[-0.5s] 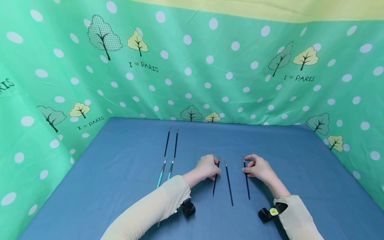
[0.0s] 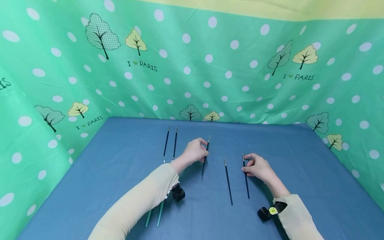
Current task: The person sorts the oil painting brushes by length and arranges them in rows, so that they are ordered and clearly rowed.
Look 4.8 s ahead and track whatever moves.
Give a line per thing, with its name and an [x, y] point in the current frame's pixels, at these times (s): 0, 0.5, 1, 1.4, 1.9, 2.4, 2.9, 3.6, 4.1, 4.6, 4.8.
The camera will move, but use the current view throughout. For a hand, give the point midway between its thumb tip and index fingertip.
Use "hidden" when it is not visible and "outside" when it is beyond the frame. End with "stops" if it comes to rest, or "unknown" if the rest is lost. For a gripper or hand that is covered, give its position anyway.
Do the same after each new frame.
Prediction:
thin dark-handled paintbrush: [206, 156] [193, 147] [184, 144] stops
thin dark-handled paintbrush: [229, 181] [229, 181] [229, 181] [229, 181] [229, 181] [229, 181] [229, 181] [229, 181] [225, 180] [219, 176] [218, 176]
left hand: [205, 150] [191, 141] [182, 138] [179, 138] [179, 138] [182, 138] [203, 152] [227, 173] [226, 176] stops

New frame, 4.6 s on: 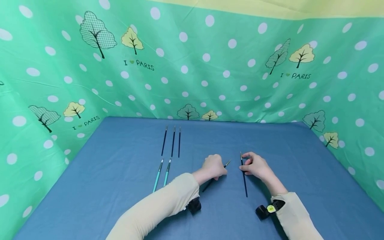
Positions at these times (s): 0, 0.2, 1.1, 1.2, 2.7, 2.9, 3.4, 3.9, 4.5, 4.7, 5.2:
thin dark-handled paintbrush: [217, 175] [216, 176] [211, 163] [209, 159] [187, 143] stops
thin dark-handled paintbrush: [244, 175] [244, 175] [244, 175] [244, 175] [244, 175] [244, 175] [243, 174] [244, 174] [232, 163] [226, 158] [210, 148]
left hand: [222, 175] [221, 174] [214, 157] [210, 154] [186, 138] stops

